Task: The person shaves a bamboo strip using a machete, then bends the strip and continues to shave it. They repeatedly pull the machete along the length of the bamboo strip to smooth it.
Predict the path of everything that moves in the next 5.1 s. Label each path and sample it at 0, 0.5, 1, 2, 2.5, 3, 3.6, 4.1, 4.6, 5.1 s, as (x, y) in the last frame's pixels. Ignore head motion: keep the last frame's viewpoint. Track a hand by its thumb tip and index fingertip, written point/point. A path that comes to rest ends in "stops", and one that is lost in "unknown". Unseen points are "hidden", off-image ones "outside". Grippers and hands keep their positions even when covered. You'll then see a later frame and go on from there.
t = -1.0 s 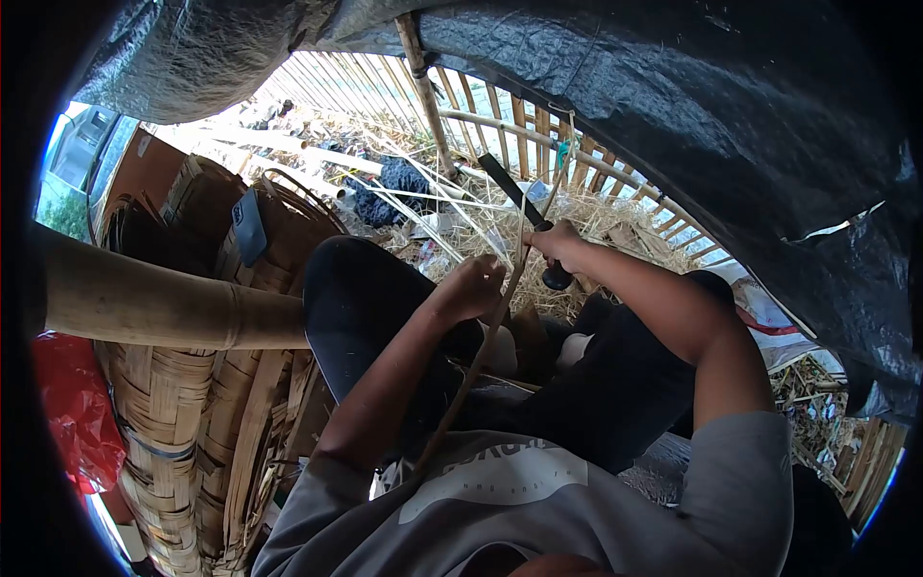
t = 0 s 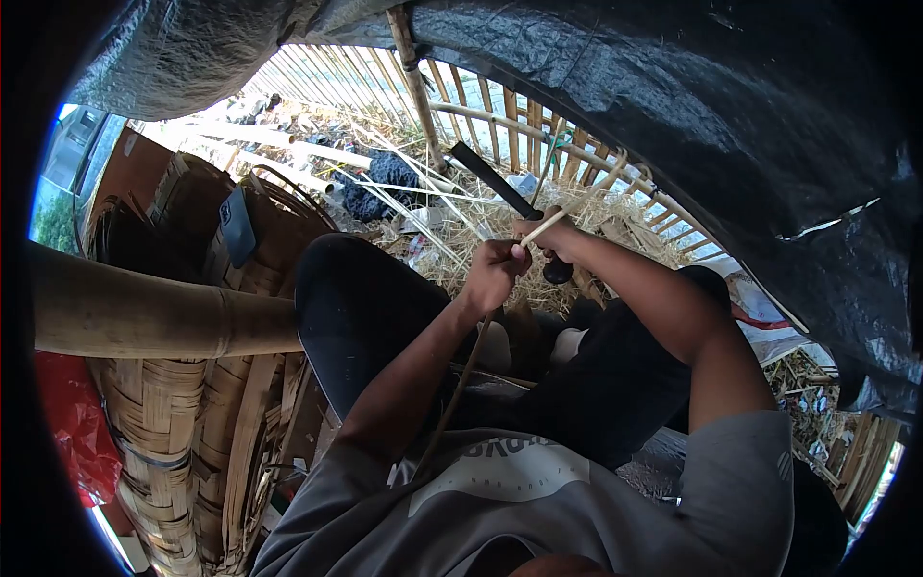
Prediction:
machete with dark handle: (508, 195) (553, 202) (548, 206) (499, 197) (475, 230) (463, 234) (459, 223) (468, 214) (494, 168) (517, 120)
long bamboo strip: (486, 323) (519, 317) (519, 312) (486, 303) (471, 307) (480, 292) (480, 284) (480, 282) (474, 285) (454, 287)
thin bamboo shaving: (545, 170) (485, 140) (462, 193) hidden hidden hidden hidden hidden hidden hidden
left hand: (525, 244)/(520, 273) (494, 233)/(501, 257) (446, 215)/(418, 187) (513, 259)/(519, 277) (491, 265)/(494, 298) (485, 251)/(498, 278) (484, 235)/(494, 271) (484, 229)/(493, 264) (481, 234)/(489, 271) (453, 266)/(461, 311)
right hand: (515, 227)/(531, 236) (549, 228)/(568, 233) (549, 232)/(568, 237) (544, 218)/(557, 200) (544, 241)/(556, 232) (537, 252)/(550, 248) (538, 230)/(544, 223) (542, 219)/(548, 208) (559, 191)/(568, 181) (570, 149)/(584, 141)

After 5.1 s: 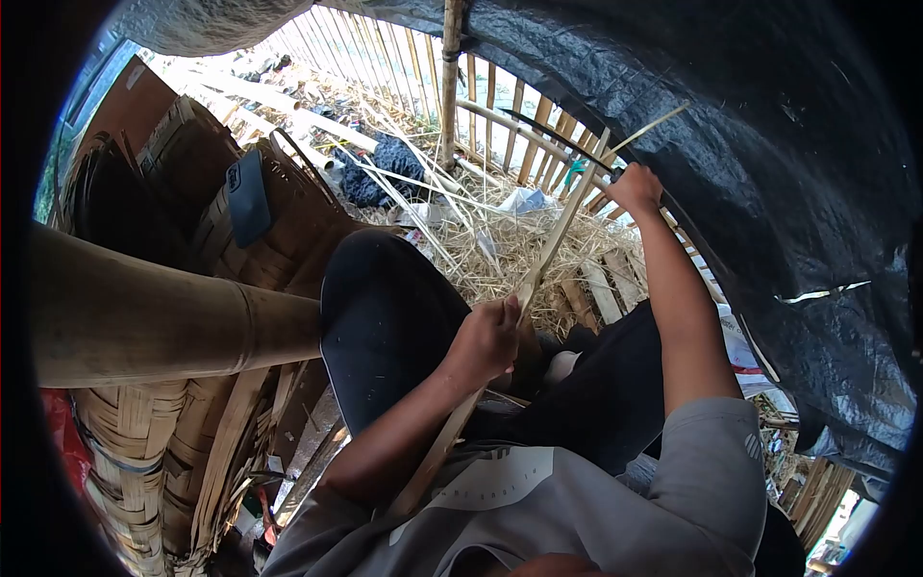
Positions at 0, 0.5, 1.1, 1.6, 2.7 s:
machete with dark handle: (568, 144) (625, 150) (636, 170) (592, 152) (518, 176)
long bamboo strip: (512, 314) (513, 354) (464, 321) (462, 258) (520, 249)
left hand: (516, 293)/(513, 339) (464, 437)/(453, 448) (442, 354)/(451, 386) (439, 307)/(450, 341) (514, 280)/(529, 287)
right hand: (615, 186)/(628, 180) (649, 186)/(659, 184) (648, 209)/(657, 214) (614, 227)/(622, 225) (602, 240)/(616, 242)

